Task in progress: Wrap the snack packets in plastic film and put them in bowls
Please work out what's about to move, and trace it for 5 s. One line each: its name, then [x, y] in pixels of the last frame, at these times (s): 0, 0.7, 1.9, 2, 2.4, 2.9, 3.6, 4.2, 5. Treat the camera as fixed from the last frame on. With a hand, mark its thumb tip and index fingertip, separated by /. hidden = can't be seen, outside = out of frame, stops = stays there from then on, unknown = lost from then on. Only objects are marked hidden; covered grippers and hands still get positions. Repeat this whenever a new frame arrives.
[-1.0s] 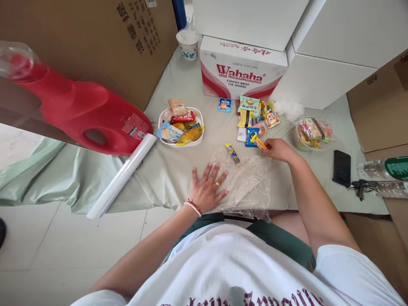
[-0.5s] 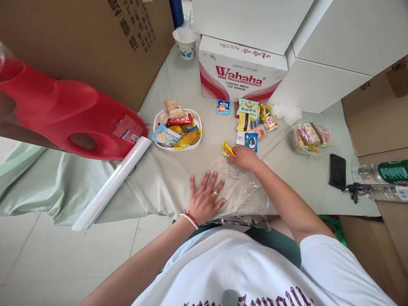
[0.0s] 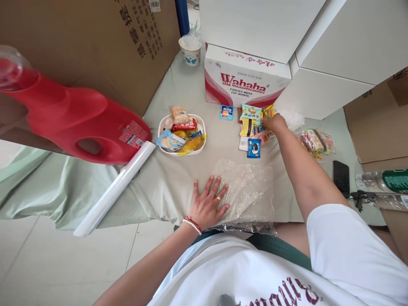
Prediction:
yellow snack stick packets: [268, 114] [242, 181] [239, 192] [239, 191] [239, 191] [239, 191] [233, 190] [238, 191] [245, 195]
left hand: [229, 206]/[228, 186] [228, 204]/[223, 180] [210, 205]/[220, 185] [199, 213]/[219, 196] [213, 202]/[217, 201] [211, 187]/[207, 174] [227, 197]/[232, 192] [226, 192]/[230, 195] [247, 210]/[249, 192]
right hand: [261, 122]/[271, 119] [251, 190]/[245, 180] [246, 233]/[244, 204] [251, 234]/[246, 215] [263, 206]/[255, 205] [246, 165]/[244, 159] [241, 199]/[234, 197] [235, 201]/[227, 197] [257, 185]/[257, 185]

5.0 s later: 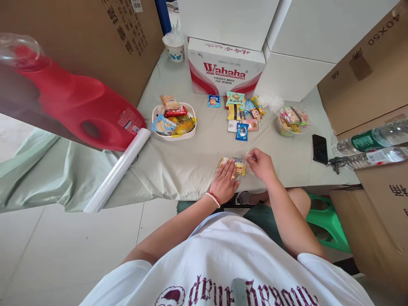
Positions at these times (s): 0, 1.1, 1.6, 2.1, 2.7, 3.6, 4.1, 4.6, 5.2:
yellow snack stick packets: [235, 167] [238, 151] [316, 104] [308, 108] [308, 108] [328, 80] stops
clear plastic film sheet: [237, 166] [239, 151] [316, 104] [308, 108] [308, 108] [327, 79] hidden hidden hidden
clear bowl of wrapped snacks: [291, 121] [291, 121] [291, 121] [291, 121] [294, 116] [320, 88] stops
white plastic bowl: [174, 122] [174, 122] [174, 122] [174, 122] [174, 122] [174, 122] [174, 122] [175, 121] [236, 115]
light blue snack packet: [163, 125] [163, 125] [163, 125] [163, 125] [163, 125] [163, 125] [163, 125] [161, 124] [195, 121]
red and white snack packet: [175, 111] [175, 111] [175, 111] [175, 111] [175, 111] [175, 111] [175, 111] [174, 111] [213, 109]
pale orange cracker packet: [170, 102] [170, 102] [170, 102] [170, 102] [170, 102] [170, 102] [170, 102] [168, 102] [208, 111]
golden yellow snack packet: [184, 127] [184, 127] [184, 127] [184, 127] [184, 127] [184, 127] [184, 127] [178, 130] [217, 104]
left hand: [239, 182]/[239, 165] [202, 174]/[204, 173] [208, 177]/[211, 176] stops
right hand: [245, 158]/[246, 159] [240, 154]/[237, 150] [328, 99]/[322, 102] unknown

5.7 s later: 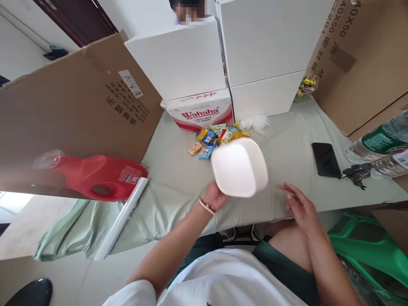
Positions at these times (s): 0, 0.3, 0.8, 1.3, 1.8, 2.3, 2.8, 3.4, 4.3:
white plastic bowl: [239, 168] [263, 198] [288, 147] stops
clear plastic film sheet: hidden hidden hidden hidden [233, 184] [232, 191] [231, 194] [232, 197] [226, 193]
left hand: [226, 174]/[231, 177] [232, 201]/[236, 198] [191, 210]/[191, 196] [192, 210]/[191, 195] [194, 203]/[201, 204] [220, 198]/[216, 196] [239, 199]/[228, 186] [204, 196]/[213, 200] [205, 183]/[203, 188]
right hand: [286, 196]/[282, 186] [282, 215]/[277, 208] [278, 144]/[278, 136] unknown

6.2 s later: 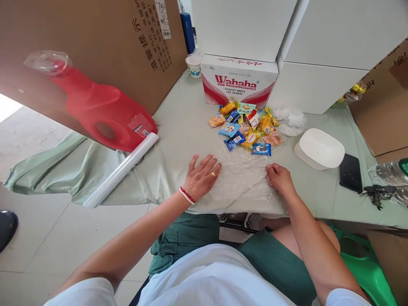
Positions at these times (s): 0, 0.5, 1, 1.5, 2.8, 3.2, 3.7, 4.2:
clear plastic film sheet: [242, 177] [242, 178] [238, 178] [234, 182] [242, 172] [242, 171] [236, 170] [237, 174]
light blue snack packet: [229, 129] [229, 129] [231, 145] [234, 166] [239, 173] [239, 173] [239, 173] [235, 176]
left hand: [215, 173]/[218, 165] [222, 185]/[223, 166] [222, 185]/[222, 164] [223, 185]/[222, 164] [224, 164]/[217, 146] [221, 162]/[217, 162] [218, 163]/[214, 163] [217, 162]/[212, 163]
right hand: [266, 167]/[266, 173] [232, 127]/[238, 124] unknown

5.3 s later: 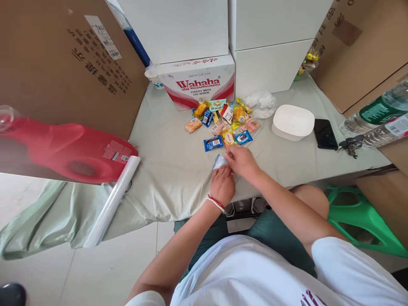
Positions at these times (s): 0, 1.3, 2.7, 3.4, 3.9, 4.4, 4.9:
clear plastic film sheet: [221, 163] [284, 124] stops
light blue snack packet: [221, 162] [285, 125] stops
clear plastic film sheet: hidden hidden [229, 164] [241, 168] [226, 160] [229, 164] [234, 159]
left hand: [231, 179]/[235, 172] [191, 192]/[194, 188] [223, 167]/[219, 170] [244, 179]/[240, 167] [199, 162]/[195, 166] [203, 158]/[196, 159] [234, 162]/[226, 160]
right hand: [227, 158]/[226, 159] [284, 105]/[285, 108] [241, 155]/[242, 155] [235, 158]/[236, 157] [248, 149]/[252, 149] [244, 154]/[246, 155] [232, 168]/[231, 169]

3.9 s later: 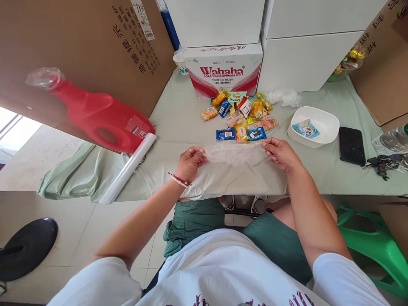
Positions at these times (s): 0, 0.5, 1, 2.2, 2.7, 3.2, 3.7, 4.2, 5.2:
clear plastic film sheet: [235, 153] [237, 158] [242, 153] [236, 157] [229, 165] [241, 168] [239, 168] [231, 173] [227, 156]
red and white snack packet: [244, 106] [244, 106] [244, 106] [244, 106] [244, 106] [244, 106] [245, 95] [232, 159] [233, 159]
left hand: [207, 150]/[203, 152] [212, 146]/[205, 147] [242, 156]/[234, 152] [221, 144]/[213, 143] [204, 168]/[205, 158] [217, 179]/[222, 165] [218, 179]/[221, 163] [206, 171]/[208, 157] [208, 150]/[200, 140]
right hand: [259, 146]/[263, 146] [254, 150]/[255, 152] [238, 161]/[238, 163] [256, 157]/[259, 160] [252, 168]/[254, 171] [267, 138]/[270, 144] [250, 101]/[246, 99] [244, 166]/[235, 161] [235, 139]/[229, 126]

